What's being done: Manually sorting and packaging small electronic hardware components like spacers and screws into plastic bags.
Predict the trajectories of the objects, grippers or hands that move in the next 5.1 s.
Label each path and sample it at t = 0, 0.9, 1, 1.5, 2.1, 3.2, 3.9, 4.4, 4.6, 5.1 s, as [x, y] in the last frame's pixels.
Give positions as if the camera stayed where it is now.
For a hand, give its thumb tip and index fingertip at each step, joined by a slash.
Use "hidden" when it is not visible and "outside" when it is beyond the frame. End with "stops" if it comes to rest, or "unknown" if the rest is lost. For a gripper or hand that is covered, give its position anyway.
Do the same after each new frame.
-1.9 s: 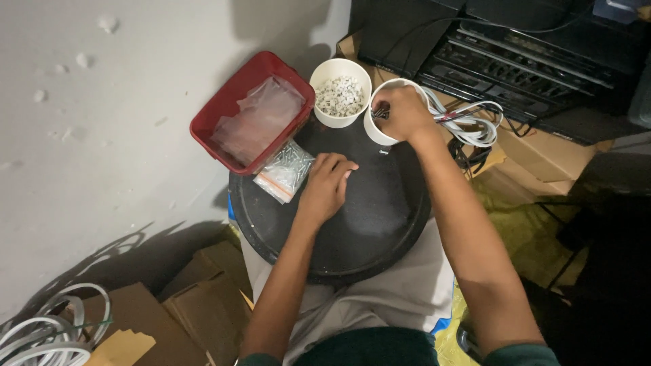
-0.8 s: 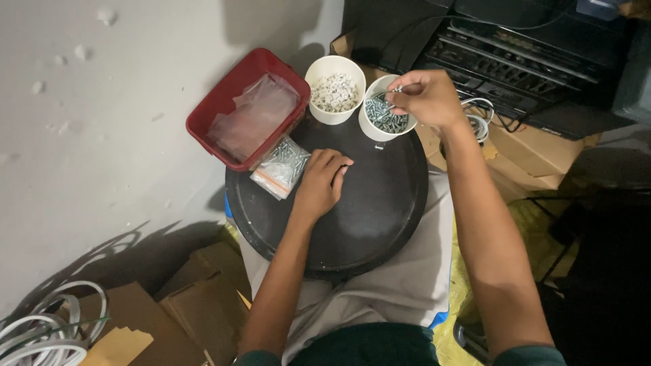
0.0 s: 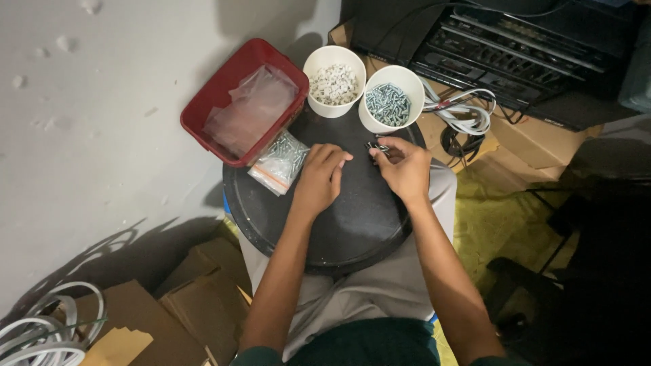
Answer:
handful of small metal screws: [378, 147] [378, 150] [378, 150] [378, 150] [378, 150] [378, 150] [373, 155] [365, 169] [361, 172] [355, 175]
left hand: [339, 162]/[351, 158] [341, 163]/[351, 159] [341, 163]/[351, 159] [340, 163]/[352, 159] [325, 155]/[344, 143] stops
right hand: [376, 150]/[382, 137] [401, 156]/[394, 146] [404, 156]/[394, 147] [397, 173]/[394, 162] [382, 179]/[378, 175] [362, 175]/[361, 172] [379, 166]/[378, 161] [381, 165]/[382, 151] [379, 166]/[377, 158] [390, 156]/[395, 145]

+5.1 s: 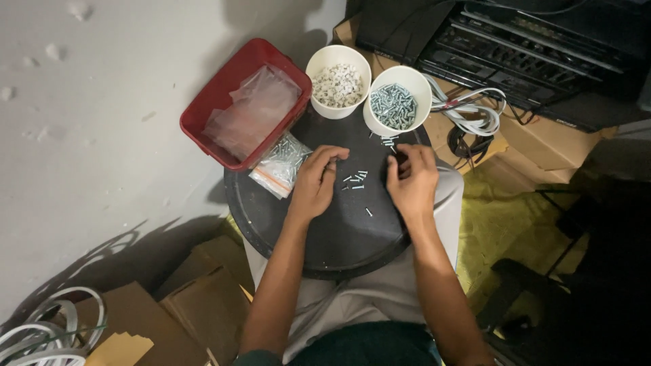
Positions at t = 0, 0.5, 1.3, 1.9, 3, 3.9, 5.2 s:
left hand: [329, 163]/[348, 152] [331, 164]/[348, 153] [331, 162]/[349, 152] [330, 163]/[347, 152] [281, 173]/[293, 166] [230, 150]/[231, 132] [198, 120]/[201, 89]
right hand: [394, 159]/[399, 148] [393, 153]/[392, 147] [390, 149]/[390, 143] [381, 156]/[377, 144] [317, 158]/[325, 155] [276, 128]/[273, 126] [229, 109]/[234, 113]

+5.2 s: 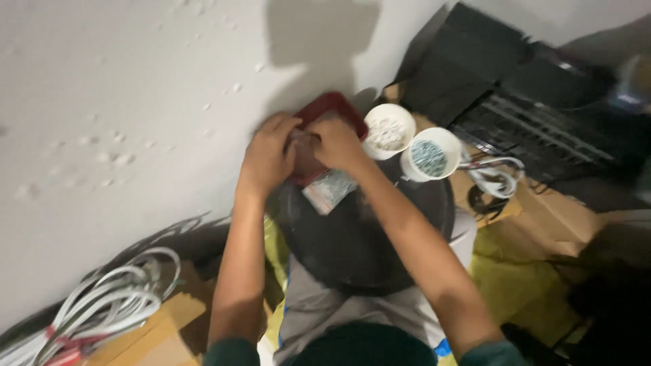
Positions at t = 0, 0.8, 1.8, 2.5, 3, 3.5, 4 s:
small clear plastic bag: [302, 140] [381, 218] [391, 220] [371, 206] [381, 212] [385, 212] [381, 218]
left hand: [292, 141]/[301, 120] [377, 220]/[380, 215] [397, 242]/[395, 202] [376, 220]/[372, 188] [394, 228]/[384, 193] [393, 224]/[392, 198] [382, 213]/[385, 203]
right hand: [310, 138]/[310, 141] [395, 223]/[390, 232] [401, 222]/[392, 222] [403, 209]/[404, 202] [406, 209]/[403, 209] [400, 215]/[396, 212] [391, 219]/[394, 217]

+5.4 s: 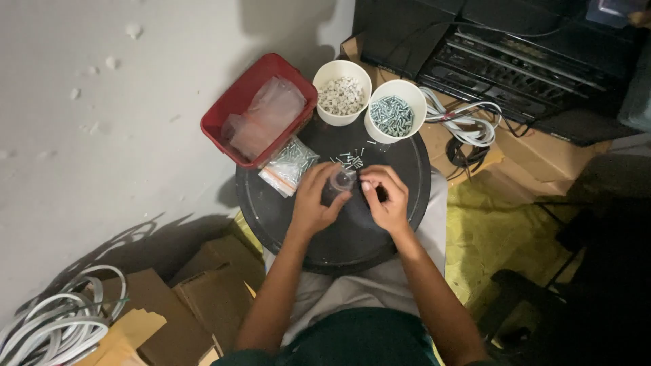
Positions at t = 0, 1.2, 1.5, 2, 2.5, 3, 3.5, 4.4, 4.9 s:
small clear plastic bag: [343, 181] [351, 180] [342, 175] [340, 174] [343, 173] [341, 169] [344, 170] [334, 169] [337, 168]
left hand: [350, 192]/[339, 164] [361, 193]/[353, 163] [347, 186]/[343, 158] [343, 183]/[341, 157] [345, 185]/[341, 157] [339, 178]/[338, 155] [346, 181]/[342, 152] [339, 177]/[334, 152] [341, 176]/[335, 152]
right hand: [365, 180]/[360, 178] [368, 180]/[365, 173] [370, 171]/[368, 165] [364, 172]/[365, 172] [366, 173]/[367, 170] [371, 168]/[369, 169] [372, 170]/[371, 168] [361, 171]/[359, 166] [363, 169]/[365, 167]

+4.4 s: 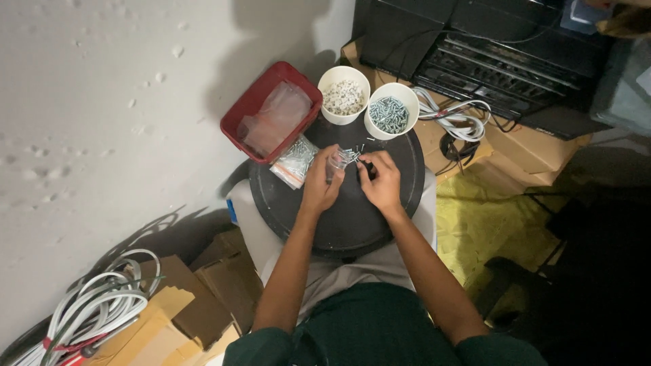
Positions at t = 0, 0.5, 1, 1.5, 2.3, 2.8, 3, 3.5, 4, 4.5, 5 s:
small clear plastic bag: [338, 162] [340, 161] [348, 168] [343, 163] [341, 161] [347, 165] [353, 170] [346, 162] [349, 160] [355, 168] [347, 162]
left hand: [342, 169]/[337, 147] [344, 168]/[338, 147] [359, 178]/[348, 152] [347, 169]/[339, 147] [345, 168]/[338, 148] [357, 172]/[346, 149] [367, 181]/[356, 154] [352, 171]/[343, 147] [355, 170]/[344, 147] [363, 176]/[356, 153] [350, 168]/[346, 147]
right hand: [361, 163]/[360, 159] [363, 162]/[365, 160] [374, 162]/[371, 162] [367, 165]/[370, 161] [366, 169]/[368, 170] [373, 165]/[374, 166] [369, 166]/[370, 166] [360, 160]/[362, 155] [360, 162]/[364, 159] [372, 161]/[372, 161] [366, 160]/[363, 154]

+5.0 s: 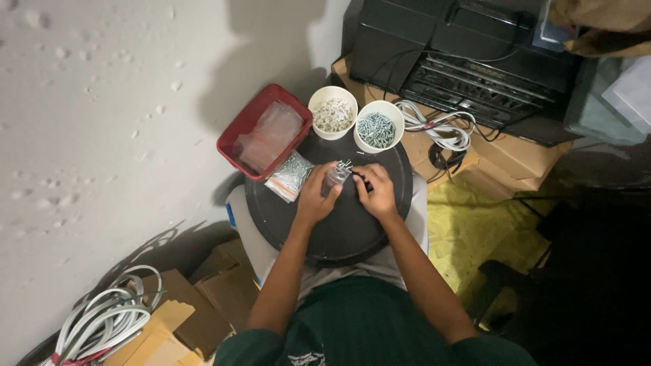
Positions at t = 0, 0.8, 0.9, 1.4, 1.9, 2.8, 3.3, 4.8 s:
left hand: [340, 183]/[336, 163] [342, 186]/[337, 165] [341, 186]/[337, 166] [341, 186]/[337, 166] [353, 192]/[343, 167] [349, 192]/[336, 164] [355, 191]/[345, 166] [341, 182]/[333, 161]

